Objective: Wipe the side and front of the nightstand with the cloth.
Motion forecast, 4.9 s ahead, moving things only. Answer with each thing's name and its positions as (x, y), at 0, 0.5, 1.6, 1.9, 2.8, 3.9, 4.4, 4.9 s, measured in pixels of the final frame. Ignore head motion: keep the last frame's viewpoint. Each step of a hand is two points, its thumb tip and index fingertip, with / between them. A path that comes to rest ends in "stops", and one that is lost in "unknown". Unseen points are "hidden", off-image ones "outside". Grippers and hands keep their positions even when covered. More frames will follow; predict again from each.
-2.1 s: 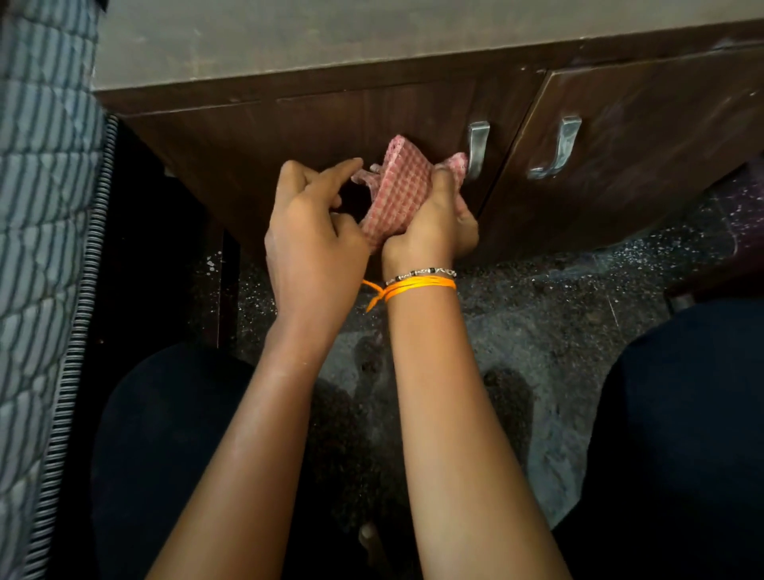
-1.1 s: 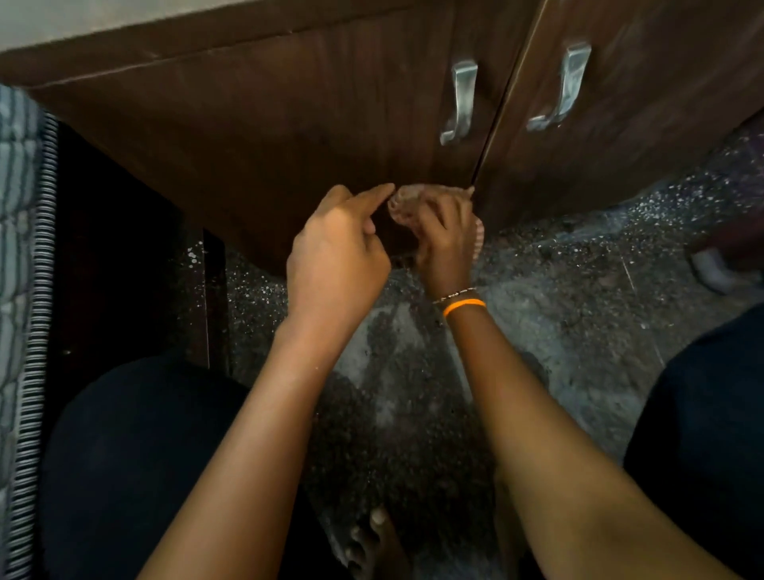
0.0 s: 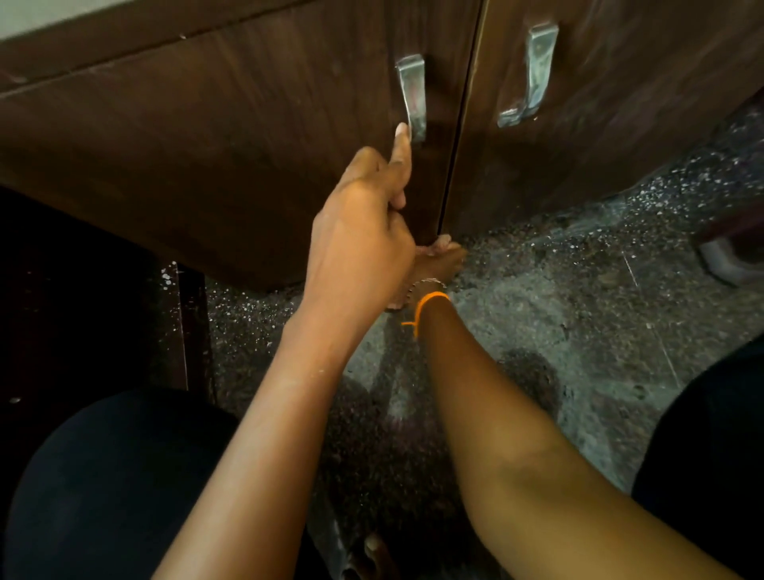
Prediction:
red checkered cloth: (424, 254) (402, 99) (414, 153) (452, 208) outside outside outside outside
left hand: (376, 208)/(404, 147) (350, 222)/(397, 142) (359, 255)/(364, 155) (349, 253)/(350, 151) (422, 201)/(430, 55) (630, 37)/outside unknown
right hand: (436, 254)/(442, 250) (440, 109)/(398, 66) (436, 163)/(404, 130) (472, 205)/(439, 172) outside outside unknown

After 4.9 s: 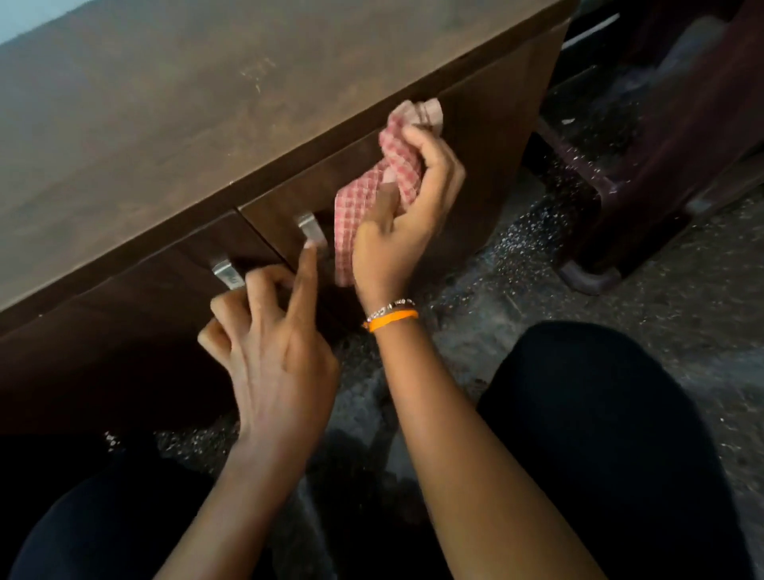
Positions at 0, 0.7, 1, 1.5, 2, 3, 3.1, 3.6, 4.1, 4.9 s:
red checkered cloth: (382, 177) (344, 280) (318, 229) (342, 287) (360, 247) (405, 236) (422, 255) (396, 263) (429, 279) (477, 185)
left hand: (298, 337)/(301, 241) (283, 333)/(294, 254) (256, 325)/(280, 260) (262, 329)/(282, 261) (283, 319)/(308, 247) (285, 331)/(318, 246) (286, 332)/(318, 247) (298, 325)/(329, 241) (307, 331)/(331, 239) (316, 334)/(336, 238)
right hand: (395, 196)/(420, 139) (358, 261)/(340, 244) (345, 243)/(318, 217) (346, 284)/(330, 264) (356, 264)/(356, 237) (402, 243)/(417, 224) (424, 264)/(441, 238) (408, 264)/(424, 243) (442, 274)/(458, 262) (471, 188)/(503, 174)

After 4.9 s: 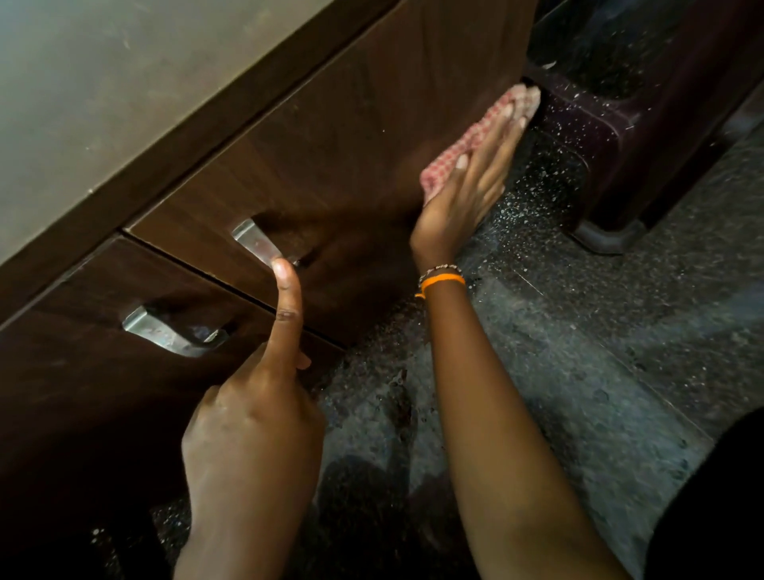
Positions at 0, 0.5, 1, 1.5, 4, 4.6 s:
red checkered cloth: (470, 143) (404, 255) (485, 113) (417, 262) (342, 363) (326, 300)
left hand: (298, 376)/(295, 243) (299, 392)/(305, 259) (295, 397)/(298, 262) (296, 369)/(302, 250) (284, 391)/(291, 264) (276, 377)/(273, 252)
right hand: (465, 148)/(500, 125) (407, 247)/(441, 231) (475, 117)/(522, 95) (417, 250)/(450, 240) (345, 346)/(368, 323) (334, 290)/(327, 268)

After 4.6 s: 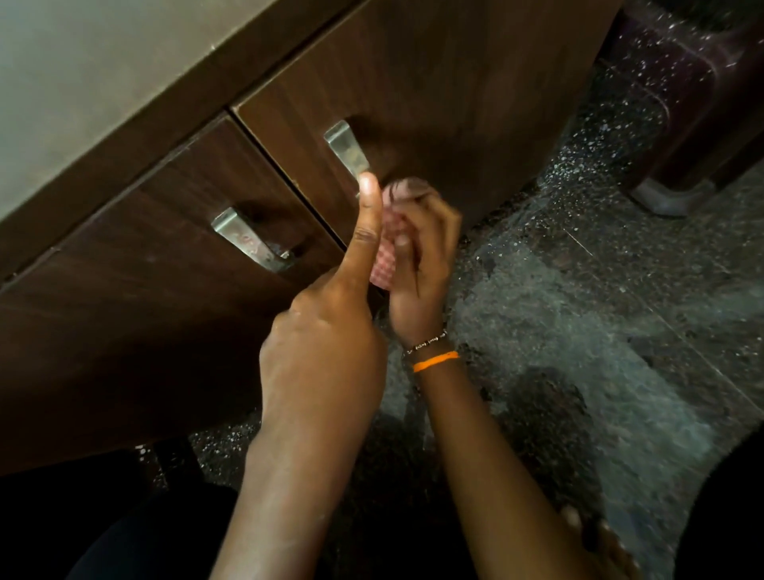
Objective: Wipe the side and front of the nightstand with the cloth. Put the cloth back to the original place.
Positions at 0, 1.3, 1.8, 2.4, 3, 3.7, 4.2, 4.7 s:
red checkered cloth: (389, 233) (411, 355) hidden hidden hidden hidden hidden hidden
left hand: (350, 299)/(372, 155) (355, 371)/(397, 336) unknown
right hand: (401, 222)/(392, 201) (418, 338)/(411, 310) unknown

